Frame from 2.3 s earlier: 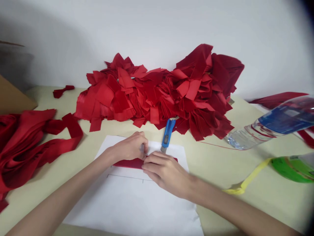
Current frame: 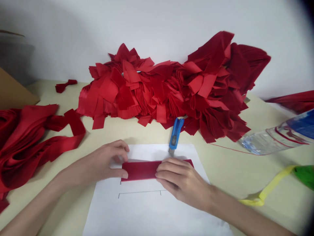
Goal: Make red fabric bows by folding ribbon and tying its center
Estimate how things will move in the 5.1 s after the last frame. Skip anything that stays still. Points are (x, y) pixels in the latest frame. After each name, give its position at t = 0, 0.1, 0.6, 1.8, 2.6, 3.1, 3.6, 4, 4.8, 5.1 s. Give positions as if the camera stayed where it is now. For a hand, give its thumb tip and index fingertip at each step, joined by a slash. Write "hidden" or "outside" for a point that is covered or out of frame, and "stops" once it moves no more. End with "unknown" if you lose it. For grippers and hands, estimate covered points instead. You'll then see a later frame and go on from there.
left hand: (130, 169)/(126, 168) (129, 169)/(124, 168) (128, 170)/(124, 165) (111, 185)/(163, 177) (115, 180)/(158, 179) (117, 179)/(156, 179) (116, 179)/(156, 179) (116, 181)/(160, 179) (122, 178)/(156, 170) (133, 157)/(147, 161)
right hand: (161, 176)/(156, 180) (161, 176)/(156, 179) (161, 175)/(156, 179) (165, 177)/(160, 174) (181, 165)/(173, 164) (192, 168)/(187, 170) (190, 167)/(185, 169) (177, 176)/(171, 174) (164, 176)/(159, 178) (166, 175)/(161, 181)

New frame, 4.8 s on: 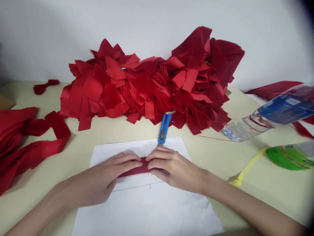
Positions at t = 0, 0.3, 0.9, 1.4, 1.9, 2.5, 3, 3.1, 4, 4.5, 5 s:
left hand: (111, 176)/(145, 165) (121, 154)/(135, 157) (145, 166)/(143, 173) (144, 166)/(143, 172) (144, 164)/(149, 173) (145, 153)/(151, 158) (147, 155)/(150, 162) (146, 157)/(150, 162) (142, 155)/(142, 166) (145, 155)/(146, 164) (147, 160)/(148, 166)
right hand: (153, 169)/(149, 172) (155, 168)/(151, 174) (174, 154)/(165, 158) (181, 160)/(176, 163) (182, 162)/(176, 163) (155, 171)/(153, 177) (155, 171)/(154, 178) (155, 171)/(154, 178) (153, 176)/(151, 179) (152, 157)/(150, 163) (154, 157)/(153, 166)

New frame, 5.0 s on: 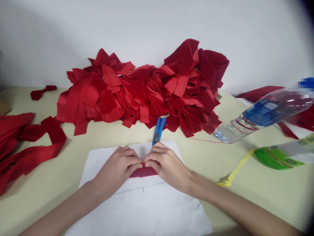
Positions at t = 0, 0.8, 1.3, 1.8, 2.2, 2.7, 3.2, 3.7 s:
red ribbon strip: (143, 170) (144, 159) (146, 178) (146, 177) stops
left hand: (141, 163)/(142, 169) (137, 171)/(141, 168) (140, 184)/(142, 195) (138, 174)/(136, 184) (138, 173)/(134, 172) (137, 172)/(134, 179) (134, 186)/(141, 187) (138, 191)/(140, 193)
right hand: (147, 159)/(146, 169) (152, 164)/(149, 163) (149, 186)/(153, 190) (153, 173)/(152, 179) (152, 172)/(152, 176) (153, 171)/(154, 176) (153, 178)/(154, 181) (152, 181)/(157, 182)

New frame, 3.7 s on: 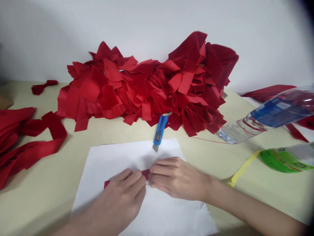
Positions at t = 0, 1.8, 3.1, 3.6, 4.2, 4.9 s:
red ribbon strip: (146, 174) (145, 178) (146, 180) (146, 179) (146, 176) (157, 177)
left hand: (138, 189)/(141, 191) (141, 171)/(138, 184) (138, 188)/(139, 193) (138, 177)/(139, 186) (140, 173)/(139, 185) (152, 178)/(148, 191)
right hand: (152, 180)/(158, 181) (149, 174)/(149, 176) (153, 184)/(155, 186) (147, 188)/(151, 179) (150, 175)/(150, 177) (158, 182)/(156, 181)

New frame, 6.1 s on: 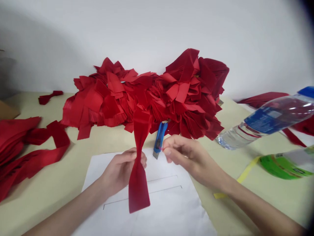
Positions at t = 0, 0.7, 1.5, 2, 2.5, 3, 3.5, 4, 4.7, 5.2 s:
red ribbon strip: (139, 159) (144, 159) (148, 162) (149, 167) (144, 161) (141, 165) (143, 166) (142, 170) (166, 228) (149, 170)
thin red thread: (166, 151) (196, 152) (199, 153) (201, 154) (206, 151) (212, 152) (211, 151) (211, 153) (208, 160) (211, 154)
left hand: (138, 155)/(138, 160) (146, 156)/(145, 158) (150, 163)/(147, 165) (151, 172)/(150, 170) (145, 159)/(145, 167) (144, 163)/(143, 168) (143, 163)/(143, 169) (146, 167)/(142, 174) (157, 232)/(157, 225) (151, 167)/(149, 171)
right hand: (166, 148)/(167, 155) (147, 156)/(149, 160) (151, 163)/(154, 166) (152, 165)/(156, 169) (151, 160)/(152, 166) (153, 159)/(155, 165) (155, 153)/(158, 160) (156, 163)/(159, 167) (157, 218)/(155, 215) (161, 167)/(159, 177)

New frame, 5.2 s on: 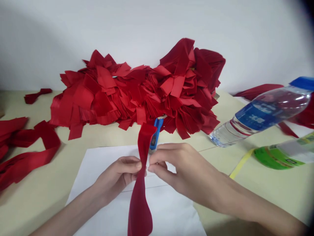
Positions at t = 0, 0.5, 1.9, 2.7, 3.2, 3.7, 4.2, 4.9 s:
red ribbon strip: (143, 168) (140, 164) (144, 168) (139, 161) (138, 158) (142, 162) (137, 154) (137, 159)
thin red thread: (205, 149) (203, 147) (201, 155) (195, 152) (209, 152) (198, 150) (198, 145) (196, 146)
left hand: (144, 165)/(143, 169) (141, 160)/(137, 168) (142, 169)/(142, 178) (141, 156)/(138, 167) (136, 160)/(135, 167) (137, 166)/(140, 171) (138, 152)/(137, 161) (138, 155)/(133, 166)
right hand: (154, 165)/(152, 175) (149, 162)/(153, 166) (158, 176)/(156, 182) (147, 169)/(143, 177) (157, 169)/(158, 168) (147, 157)/(148, 161) (155, 142)/(161, 142) (151, 145)/(153, 154)

